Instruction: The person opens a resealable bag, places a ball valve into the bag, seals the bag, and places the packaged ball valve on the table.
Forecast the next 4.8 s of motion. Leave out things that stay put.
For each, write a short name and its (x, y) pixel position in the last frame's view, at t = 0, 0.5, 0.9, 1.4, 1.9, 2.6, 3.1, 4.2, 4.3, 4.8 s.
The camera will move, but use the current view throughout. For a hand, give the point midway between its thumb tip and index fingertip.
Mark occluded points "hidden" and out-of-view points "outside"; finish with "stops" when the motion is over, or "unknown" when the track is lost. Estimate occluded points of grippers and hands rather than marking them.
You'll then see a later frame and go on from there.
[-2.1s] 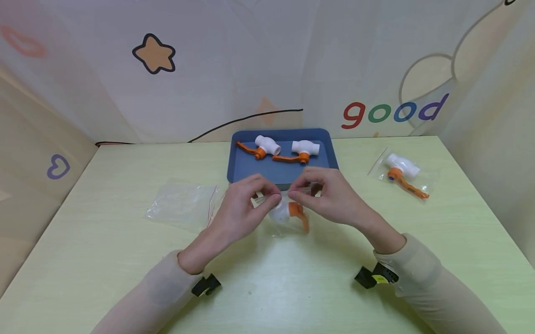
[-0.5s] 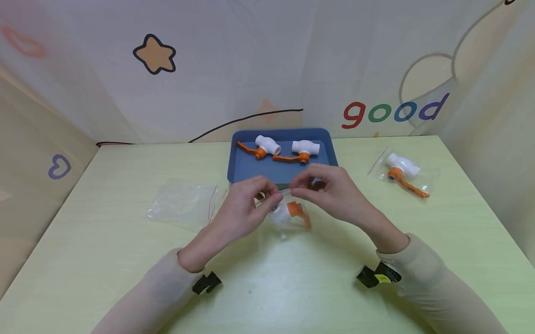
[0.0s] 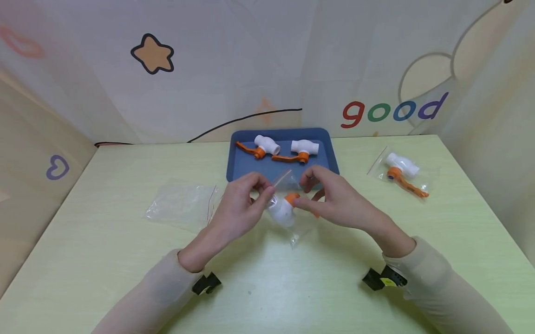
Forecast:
clear resealable bag with white and orange ball valve inside: (288, 208) (287, 199) (288, 197) (288, 199) (304, 196) (345, 186) (368, 185) (378, 179) stops
left hand: (276, 190) (271, 187) (273, 187) (276, 189) (279, 191) (268, 206) (256, 205) (220, 200) (216, 201) (212, 199)
right hand: (298, 192) (289, 200) (287, 199) (290, 200) (305, 199) (345, 188) (366, 188) (375, 182) (374, 182) (371, 177)

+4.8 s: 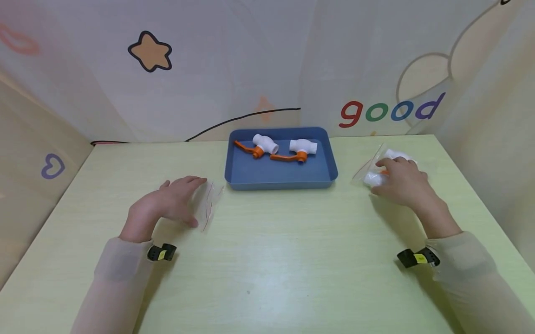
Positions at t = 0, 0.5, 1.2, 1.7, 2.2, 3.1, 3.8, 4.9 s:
clear resealable bag with white and orange ball valve inside: (377, 176) (393, 181) stops
clear resealable bag with red strip: (191, 202) (196, 201) (215, 200) (245, 211) (260, 227) (273, 221) (269, 220) (271, 215)
left hand: (210, 199) (216, 197) (238, 200) (267, 211) (285, 224) (281, 219) (277, 220) (277, 215)
right hand: (369, 177) (348, 178) (313, 200) (297, 220) (294, 224) (301, 213) (294, 219) (294, 214)

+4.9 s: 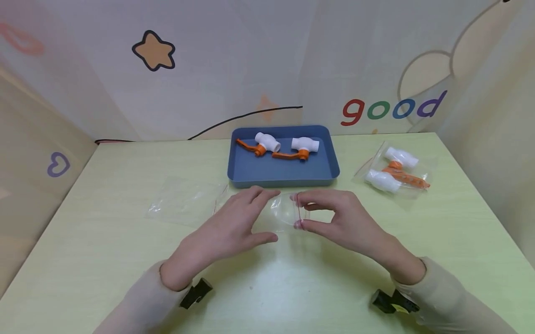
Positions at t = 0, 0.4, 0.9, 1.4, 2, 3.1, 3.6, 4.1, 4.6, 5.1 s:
clear resealable bag with red strip: (277, 212) (275, 213) (271, 211) (274, 210) (274, 211) (272, 212) (271, 211) (269, 209) (263, 205) (258, 200)
white ball valve with orange handle: (303, 148) (303, 148) (303, 148) (303, 148) (303, 148) (301, 154) (302, 148) (305, 147) (313, 147) (316, 157)
left hand: (280, 213) (282, 210) (276, 209) (279, 208) (280, 210) (278, 211) (277, 210) (274, 207) (269, 202) (264, 196)
right hand: (296, 211) (294, 210) (306, 184) (309, 159) (307, 151) (312, 155) (311, 146) (316, 144) (326, 143) (328, 152)

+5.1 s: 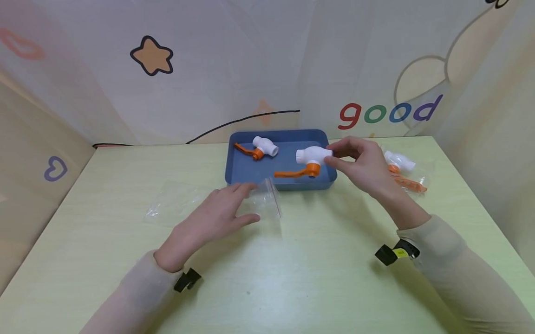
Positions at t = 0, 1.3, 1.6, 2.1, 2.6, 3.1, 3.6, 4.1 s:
clear resealable bag with red strip: (255, 203) (260, 195) (262, 195) (265, 194) (272, 193) (274, 194) (274, 196) (270, 190)
white ball valve with orange handle: (313, 161) (297, 182) (294, 184) (289, 186) (282, 188) (278, 191) (278, 194) (270, 187)
left hand: (262, 200) (267, 193) (269, 193) (274, 192) (279, 191) (282, 194) (285, 194) (276, 187)
right hand: (325, 155) (311, 174) (308, 177) (303, 179) (296, 181) (291, 181) (288, 181) (298, 179)

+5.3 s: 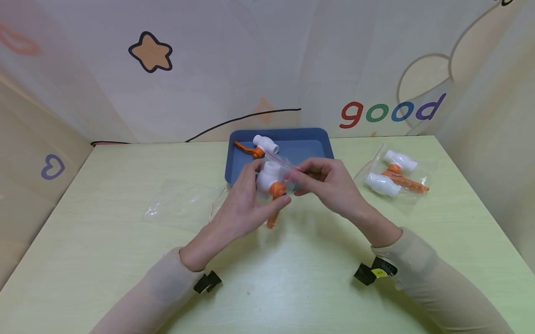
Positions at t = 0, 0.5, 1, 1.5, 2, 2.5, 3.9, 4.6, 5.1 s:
clear resealable bag with red strip: (273, 188) (278, 190) (281, 193) (283, 197) (284, 198) (286, 199) (287, 200) (282, 201) (280, 204)
white ball valve with orange handle: (272, 183) (278, 188) (281, 189) (282, 192) (283, 194) (285, 196) (284, 198) (281, 198) (279, 202)
left hand: (279, 178) (267, 166) (267, 171) (270, 176) (271, 180) (272, 183) (276, 180) (274, 184) (274, 186)
right hand: (293, 177) (296, 175) (299, 175) (302, 175) (305, 175) (306, 177) (305, 179) (303, 180) (299, 183)

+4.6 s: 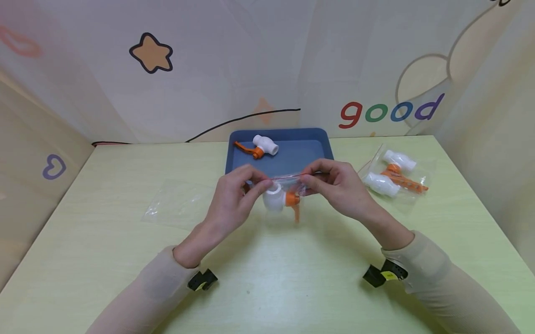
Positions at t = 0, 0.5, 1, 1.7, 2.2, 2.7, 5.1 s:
white ball valve with orange handle: (280, 198) (278, 201) (279, 203) (281, 203) (281, 202) (280, 203) (286, 207)
left hand: (273, 184) (273, 185) (275, 186) (277, 187) (277, 188) (278, 189) (284, 192)
right hand: (303, 179) (298, 183) (295, 188) (297, 188) (296, 190) (295, 190) (289, 192)

